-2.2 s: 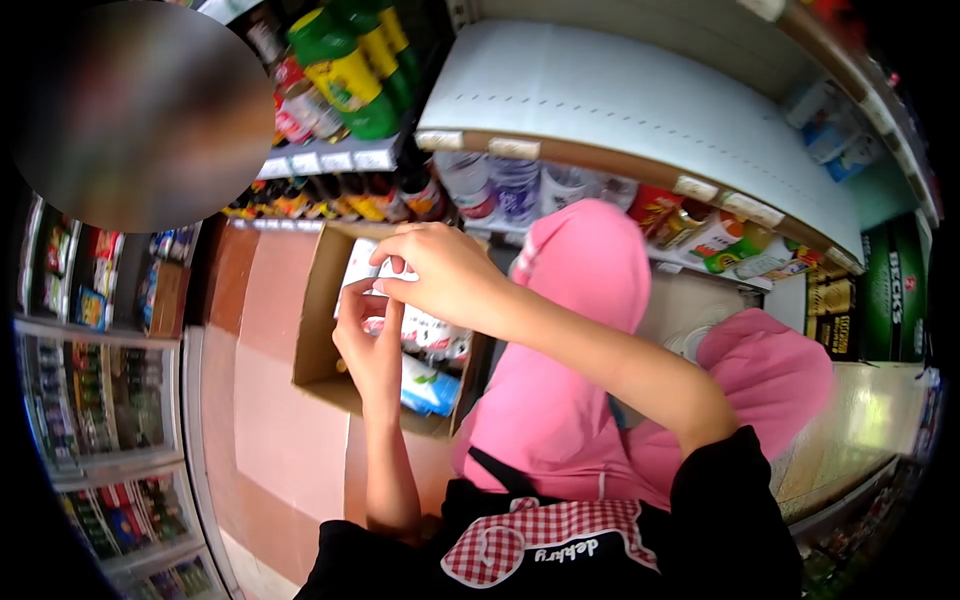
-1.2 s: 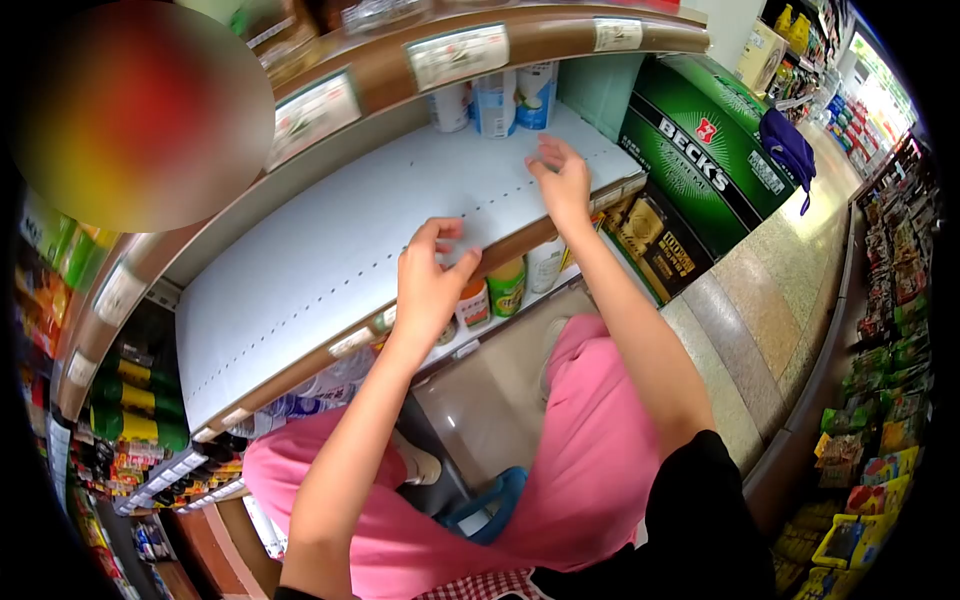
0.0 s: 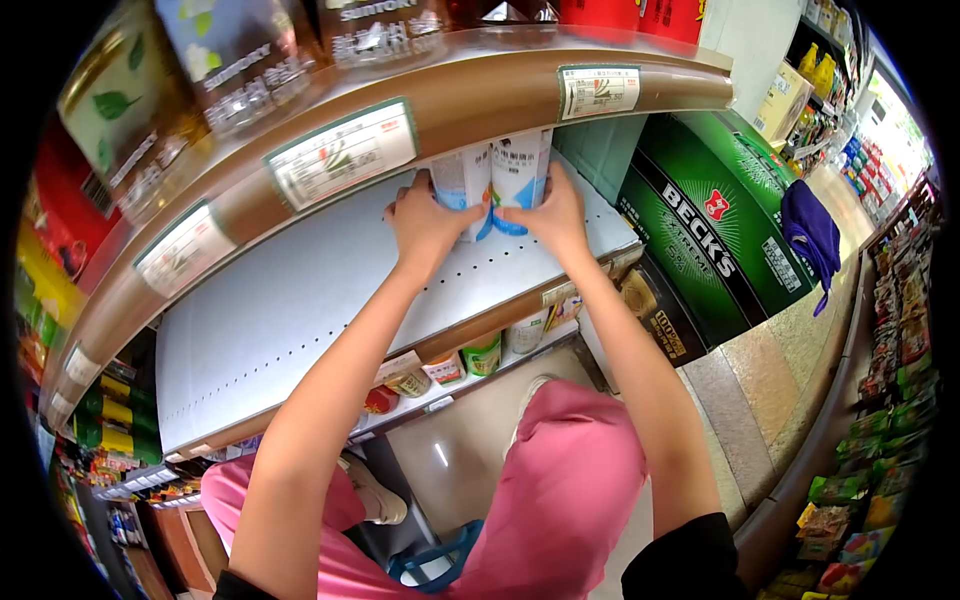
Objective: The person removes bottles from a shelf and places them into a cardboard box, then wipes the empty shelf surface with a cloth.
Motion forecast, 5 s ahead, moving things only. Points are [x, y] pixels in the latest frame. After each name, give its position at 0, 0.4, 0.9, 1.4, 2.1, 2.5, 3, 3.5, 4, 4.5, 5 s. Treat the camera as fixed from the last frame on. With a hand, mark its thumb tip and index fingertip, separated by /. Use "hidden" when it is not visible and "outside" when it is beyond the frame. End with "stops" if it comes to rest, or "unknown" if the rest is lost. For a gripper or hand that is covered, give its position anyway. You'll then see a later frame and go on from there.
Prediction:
white and blue grapefruit drink bottle: [462, 183] [408, 241] [404, 247] [359, 322] [369, 390] [300, 500] outside [215, 592] [235, 582] [247, 571] [248, 571]
white and blue lime drink bottle: [519, 177] [482, 224] stops
left hand: [482, 209]/[442, 181] [435, 302]/[386, 265] [424, 310]/[375, 285] [406, 344]/[354, 317] [353, 385]/[402, 374] [289, 498]/[342, 486] outside outside/[223, 598] outside/[241, 594] outside/[254, 590] outside/[234, 592]
right hand: [498, 211]/[532, 176] [460, 296]/[492, 236] [448, 287]/[505, 218] [303, 365]/[281, 325] [366, 480]/[355, 457] outside/[273, 587] unknown

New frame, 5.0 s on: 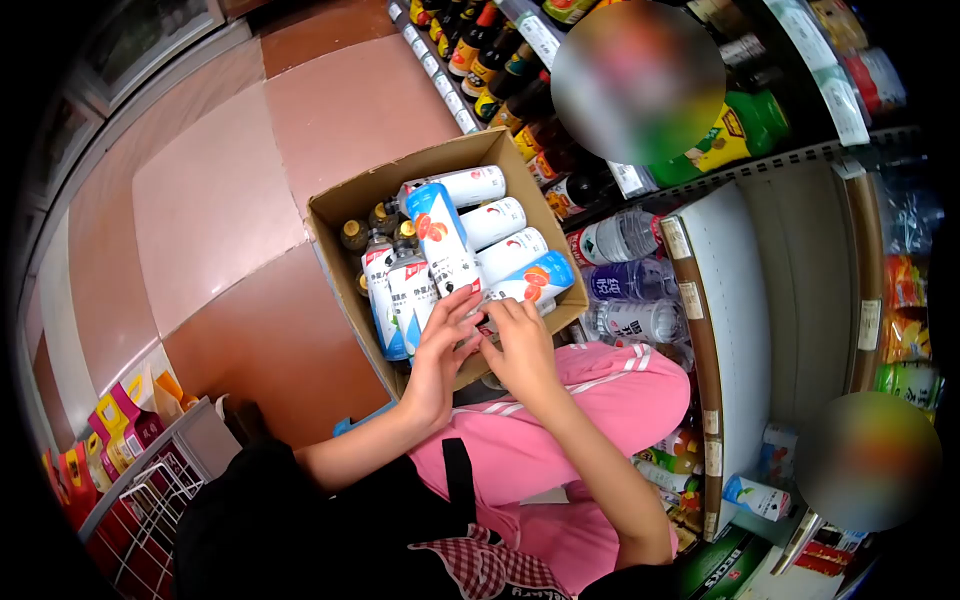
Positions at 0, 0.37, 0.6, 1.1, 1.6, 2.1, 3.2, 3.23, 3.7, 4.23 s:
white and blue lime drink bottle: [758, 498] [758, 498] [758, 498] [758, 498] [758, 496] [754, 515] [739, 503] [738, 499] [692, 430] [451, 311]
left hand: [465, 324]/[472, 289] [563, 362]/[577, 313] [661, 416]/[667, 362] [727, 519]/[726, 499] [709, 543]/[703, 532] [737, 522]/[725, 524] [750, 484]/[741, 499] [748, 483]/[740, 496] [685, 440]/[700, 433] [432, 301]/[464, 298]
right hand: [486, 338]/[487, 310] [581, 375]/[595, 346] [661, 419]/[683, 398] [745, 513]/[750, 513] [788, 509]/[790, 517] [771, 535]/[772, 541] [727, 560]/[746, 562] [726, 559]/[745, 560] [684, 528]/[709, 529] [504, 436]/[506, 418]

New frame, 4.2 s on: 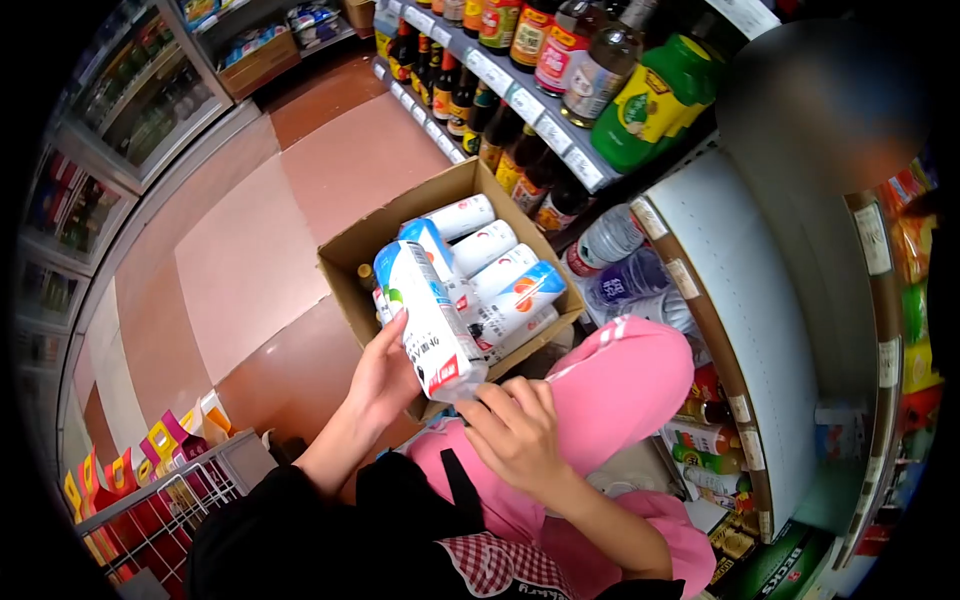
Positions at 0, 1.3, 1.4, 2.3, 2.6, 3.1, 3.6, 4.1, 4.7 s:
white and blue lime drink bottle: [430, 321] [374, 299] [368, 296] [336, 266] stops
white drink bottle with black cap: [827, 417] [827, 417] [827, 417] [827, 417] [827, 417] [827, 417] [843, 409] [842, 390] [823, 456]
left hand: [399, 309]/[436, 307] [378, 327]/[380, 318] [382, 327]/[384, 315] [616, 394]/[631, 368] [735, 474]/[732, 455] [802, 472]/[802, 458] [824, 425]/[830, 396] [823, 412]/[830, 380] [795, 478]/[803, 463]
right hand: [470, 424]/[462, 403] [397, 357]/[398, 333] [399, 364]/[397, 342] [640, 430]/[653, 416] [740, 493]/[749, 488] [793, 510]/[793, 515] [798, 522]/[799, 526] [801, 518]/[801, 522] [797, 517]/[796, 518]

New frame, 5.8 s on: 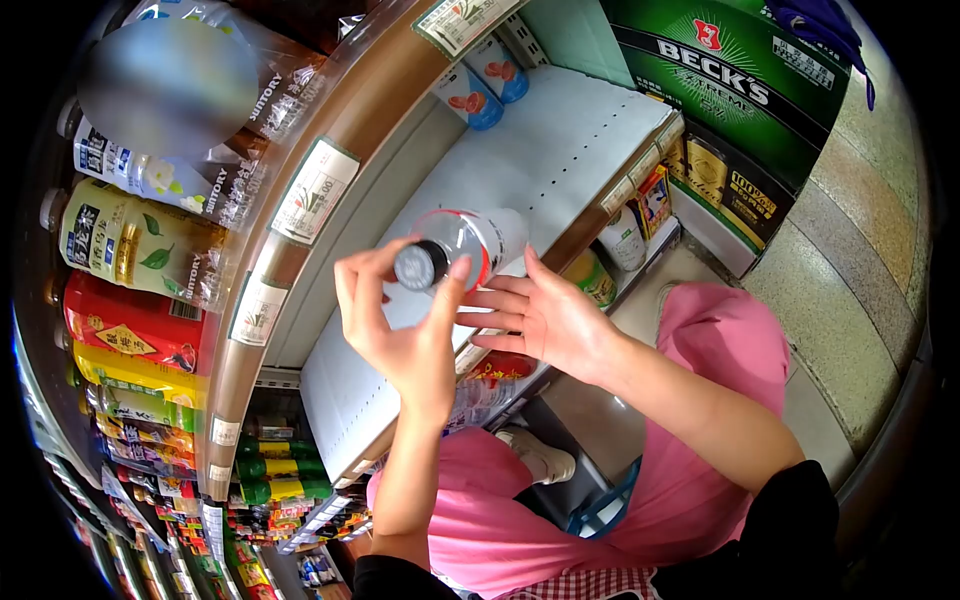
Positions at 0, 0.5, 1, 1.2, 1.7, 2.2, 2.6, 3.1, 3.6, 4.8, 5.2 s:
white drink bottle with black cap: [465, 247] [440, 325] [326, 512] [313, 558] [355, 589] outside [413, 596] [419, 592] outside hidden hidden
left hand: [458, 263]/[416, 246] [434, 406]/[392, 400] [361, 584]/[341, 582] outside outside outside outside [431, 598]/outside [395, 595]/[396, 592] [498, 235]/[478, 217] [493, 125]/[452, 128]
right hand: [531, 240]/[472, 278] [485, 311]/[466, 333] [361, 506]/[362, 501] [341, 539]/[342, 539] [365, 567]/[378, 577] [391, 591]/[415, 595] [417, 593]/[430, 595] [416, 590]/[429, 590] [383, 582]/[388, 586] [559, 219]/[530, 252] [578, 175]/[526, 220]

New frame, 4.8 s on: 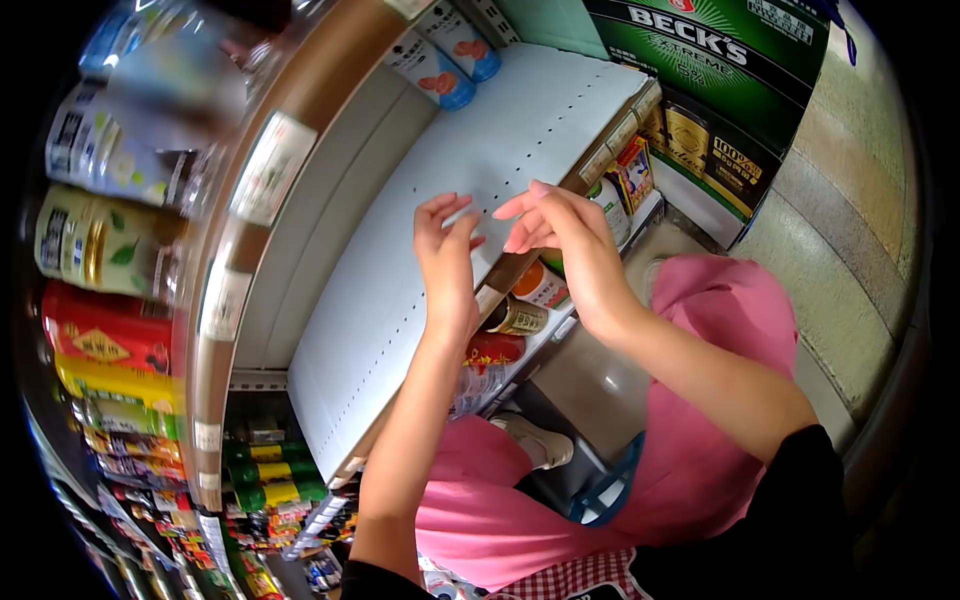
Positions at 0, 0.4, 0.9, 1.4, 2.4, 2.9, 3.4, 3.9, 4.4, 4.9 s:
white and blue grapefruit drink bottle: [427, 69] [427, 69] [416, 69] [414, 74] [466, 122] [474, 126] [480, 187] [463, 234] [344, 446] [325, 570]
left hand: [472, 210]/[452, 194] [464, 104]/[423, 110] [463, 85]/[425, 96] [459, 86]/[431, 98] [490, 132]/[446, 120] [425, 72]/[395, 78] [475, 207]/[424, 184] [455, 315]/[409, 300] [352, 552]/[303, 544] outside
right hand: [534, 184]/[506, 221] [551, 135]/[498, 187] [582, 114]/[521, 161] [570, 117]/[512, 164] [562, 141]/[525, 166] [552, 152]/[505, 181] [540, 168]/[508, 204] [509, 193]/[483, 222] [375, 405]/[372, 423] [321, 542]/[341, 551]

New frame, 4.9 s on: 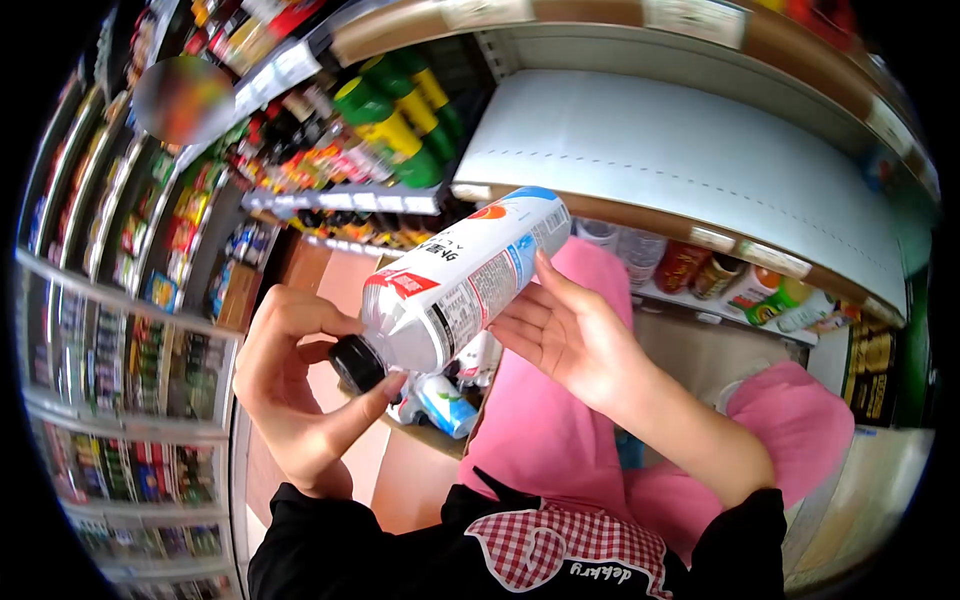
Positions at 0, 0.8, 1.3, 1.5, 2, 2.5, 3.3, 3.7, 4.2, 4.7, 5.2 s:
white and blue grapefruit drink bottle: [466, 280] [412, 317] [420, 316] [425, 314] [435, 307] [435, 307] hidden hidden hidden hidden hidden
white and blue grapefruit drink bottle: [888, 168] [888, 168] [888, 168] [888, 168] [888, 168] [888, 168] [888, 168] [888, 168] [881, 148] [876, 142] [901, 214]
left hand: [400, 374]/[351, 332] [391, 350]/[373, 341] [411, 357]/[394, 356] [419, 358]/[401, 355] [424, 348]/[402, 338] [484, 326]/[462, 310] [830, 294]/[832, 268] [879, 232]/[868, 203] [880, 179]/[858, 145] [876, 177]/[855, 143] [888, 246]/[883, 233]
right hand: [542, 248]/[495, 276] [415, 308]/[419, 318] [420, 323]/[444, 308] [425, 319]/[445, 305] [433, 303]/[438, 281] [532, 279]/[516, 247] [867, 265]/[860, 248] [907, 313]/[906, 300] [917, 314]/[915, 302] [915, 316]/[914, 304] [916, 320]/[914, 310]

